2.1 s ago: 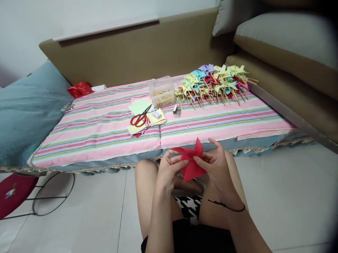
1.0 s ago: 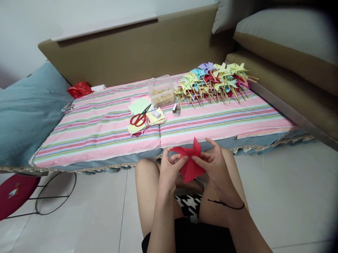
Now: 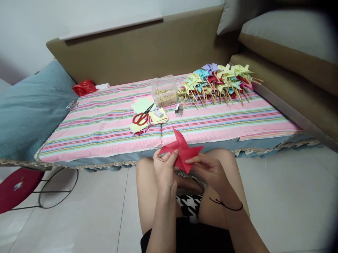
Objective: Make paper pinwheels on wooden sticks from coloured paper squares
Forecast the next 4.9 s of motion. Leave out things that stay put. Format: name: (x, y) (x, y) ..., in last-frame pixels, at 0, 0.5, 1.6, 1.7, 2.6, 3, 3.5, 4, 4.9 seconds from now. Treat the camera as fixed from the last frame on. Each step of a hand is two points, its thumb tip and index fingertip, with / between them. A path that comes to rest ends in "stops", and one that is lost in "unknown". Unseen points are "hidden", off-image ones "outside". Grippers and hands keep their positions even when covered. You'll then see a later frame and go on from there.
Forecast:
red paper pinwheel: (183, 152) (187, 150) (179, 150) (179, 150) (186, 149) (189, 149) (190, 148) (187, 148) (192, 162)
left hand: (178, 149)/(165, 148) (184, 151)/(167, 150) (173, 148)/(158, 148) (173, 148)/(158, 147) (184, 152)/(167, 152) (186, 151)/(168, 152) (187, 151)/(169, 150) (184, 150)/(167, 152) (191, 163)/(174, 151)
right hand: (190, 164)/(187, 163) (190, 154)/(195, 156) (193, 164)/(203, 141) (190, 165)/(192, 155) (190, 153)/(191, 154) (191, 152)/(195, 154) (193, 151)/(197, 154) (191, 152)/(204, 146) (193, 163)/(200, 137)

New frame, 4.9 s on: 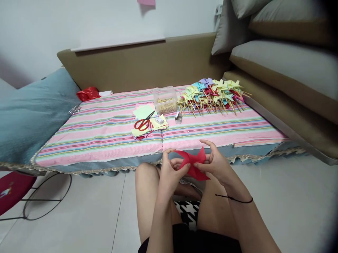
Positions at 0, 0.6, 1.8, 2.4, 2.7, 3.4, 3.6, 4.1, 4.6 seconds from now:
red paper pinwheel: (193, 163) (173, 152) (169, 136) (168, 137) (168, 137) (171, 138) (171, 138) (173, 138) (174, 138)
left hand: (192, 163)/(176, 153) (169, 151)/(155, 151) (166, 136)/(155, 139) (166, 137)/(154, 140) (165, 138)/(153, 140) (171, 142)/(156, 142) (171, 142)/(156, 142) (173, 143)/(158, 142) (174, 143)/(159, 142)
right hand: (194, 163)/(200, 141) (183, 143)/(184, 134) (188, 128)/(189, 128) (189, 125)/(192, 124) (189, 128)/(190, 127) (176, 143)/(176, 141) (175, 143)/(176, 141) (176, 143)/(176, 143) (178, 142)/(178, 143)

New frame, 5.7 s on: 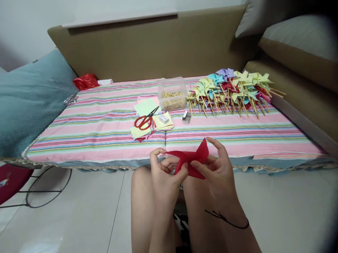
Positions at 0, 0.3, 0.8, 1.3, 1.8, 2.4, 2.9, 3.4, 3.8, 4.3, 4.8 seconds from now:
red paper pinwheel: (190, 160) (191, 160) (191, 161) (190, 165) (194, 188) (175, 183) (171, 147) (179, 116) (182, 114) (174, 118) (172, 111)
left hand: (186, 163)/(166, 154) (188, 163)/(167, 153) (188, 162)/(166, 155) (192, 169)/(170, 155) (193, 187)/(163, 168) (173, 182)/(146, 172) (168, 144)/(154, 141) (176, 110)/(169, 114) (177, 110)/(170, 115) (168, 111)/(163, 116) (165, 104)/(160, 106)
right hand: (194, 160)/(207, 139) (195, 159)/(207, 140) (199, 159)/(209, 138) (196, 166)/(203, 146) (210, 189)/(211, 184) (217, 182)/(210, 182) unknown

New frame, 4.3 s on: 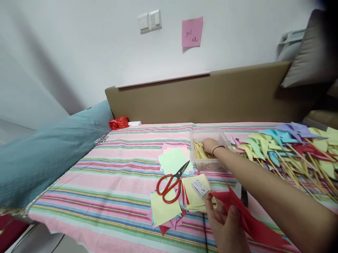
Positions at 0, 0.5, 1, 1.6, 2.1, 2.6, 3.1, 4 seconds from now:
red paper pinwheel: (243, 215) (242, 210) (231, 180) (254, 193) (255, 195) (251, 196) (240, 192) (245, 182)
wooden stick: hidden (237, 143) (268, 185) (271, 185) (271, 190) (269, 188) (265, 188) hidden
left hand: (233, 203)/(211, 191) (235, 199)/(213, 185) (243, 175)/(225, 168) (259, 180)/(236, 170) (257, 182)/(234, 170) (254, 180)/(229, 164) (246, 176)/(226, 163) (248, 174)/(223, 163)
right hand: (201, 148)/(202, 144) (234, 142)/(222, 141) (265, 181)/(256, 183) (276, 190)/(265, 191) (273, 194)/(264, 196) (275, 197)/(265, 195) (271, 196)/(262, 192) (265, 195)/(258, 199)

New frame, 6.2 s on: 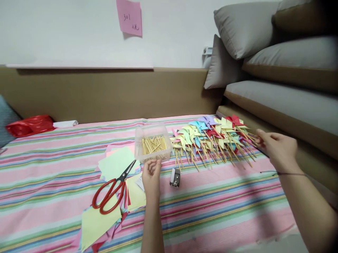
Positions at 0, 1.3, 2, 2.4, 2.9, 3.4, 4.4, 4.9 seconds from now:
left hand: (161, 161)/(157, 161) (148, 188)/(143, 182) (148, 172)/(150, 175) (159, 172)/(159, 172) (160, 172)/(162, 173) (155, 175)/(159, 177) (154, 174)/(158, 175) (153, 173)/(157, 175)
right hand: (256, 131)/(258, 140) (156, 184)/(148, 183) (161, 179)/(154, 170) (164, 179)/(156, 167) (166, 180)/(157, 167) (162, 180)/(155, 168) stops

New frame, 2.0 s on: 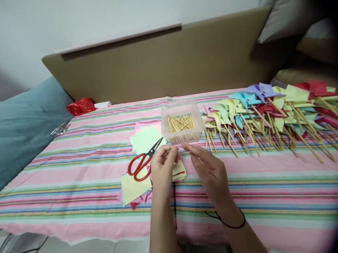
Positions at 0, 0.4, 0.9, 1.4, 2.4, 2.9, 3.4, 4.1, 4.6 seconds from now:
small white box: hidden hidden hidden hidden hidden hidden hidden (171, 157) (146, 156)
yellow paper square: (178, 167) (178, 167) (178, 167) (178, 167) (178, 167) (178, 167) (178, 167) (178, 167) (165, 163)
left hand: (177, 147)/(179, 151) (189, 148)/(189, 148) (191, 148)/(192, 150) (184, 152)/(189, 154) (183, 150)/(188, 151) (183, 149)/(187, 151) (184, 150)/(188, 152) (174, 164)/(170, 156) (154, 155)/(140, 154)
right hand: (192, 156)/(185, 145) (196, 156)/(187, 141) (198, 157)/(188, 142) (193, 158)/(184, 144) (192, 158)/(182, 144) (190, 158)/(182, 145) (191, 157)/(181, 144) (181, 169)/(176, 171) (179, 167)/(177, 174)

